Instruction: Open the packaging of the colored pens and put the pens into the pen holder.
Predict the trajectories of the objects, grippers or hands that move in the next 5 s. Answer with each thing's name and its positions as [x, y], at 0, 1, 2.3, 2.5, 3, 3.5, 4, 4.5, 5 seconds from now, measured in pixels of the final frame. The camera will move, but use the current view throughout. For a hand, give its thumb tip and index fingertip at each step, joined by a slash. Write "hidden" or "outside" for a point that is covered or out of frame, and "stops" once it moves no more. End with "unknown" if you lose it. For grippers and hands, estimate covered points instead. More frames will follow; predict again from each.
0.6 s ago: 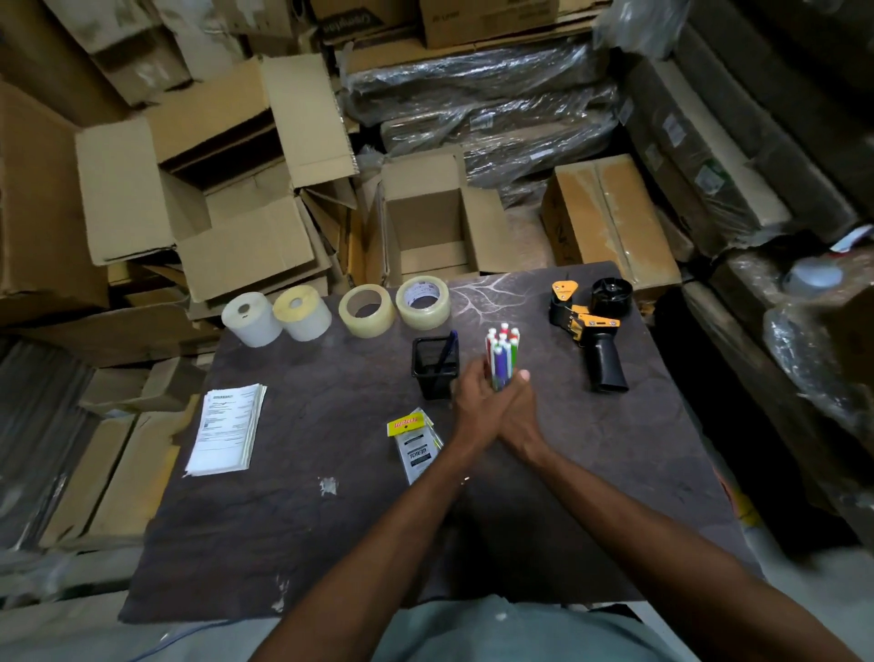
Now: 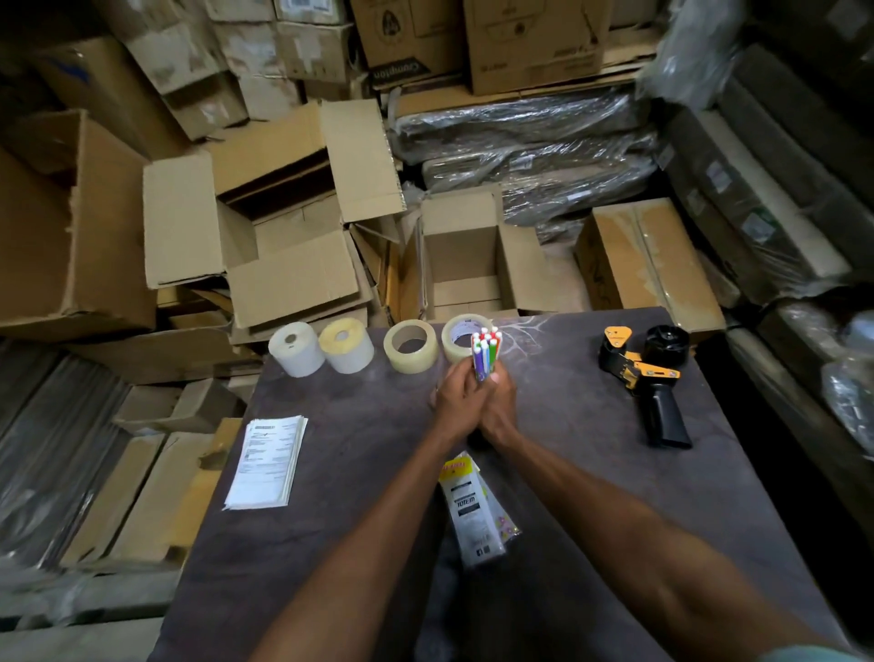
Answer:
bunch of colored pens: [485, 356] [474, 381] [483, 392] stops
pen packaging with yellow header: [472, 509] [472, 509] [465, 519] [465, 521] [471, 516] [497, 509] [564, 550] [817, 618] outside
left hand: [497, 375]/[488, 361] [481, 388]/[470, 371] [438, 508]/[426, 486] [460, 532]/[423, 492] [463, 524]/[433, 487] [492, 521]/[497, 501] [547, 560]/[541, 527] [740, 591]/[732, 568] [871, 575]/outside
right hand: [476, 371]/[474, 365] [502, 368]/[500, 350] [475, 497]/[490, 484] [471, 513]/[487, 494] [485, 515]/[486, 495] [515, 510]/[509, 498] [579, 546]/[570, 537] [778, 596]/[768, 574] outside

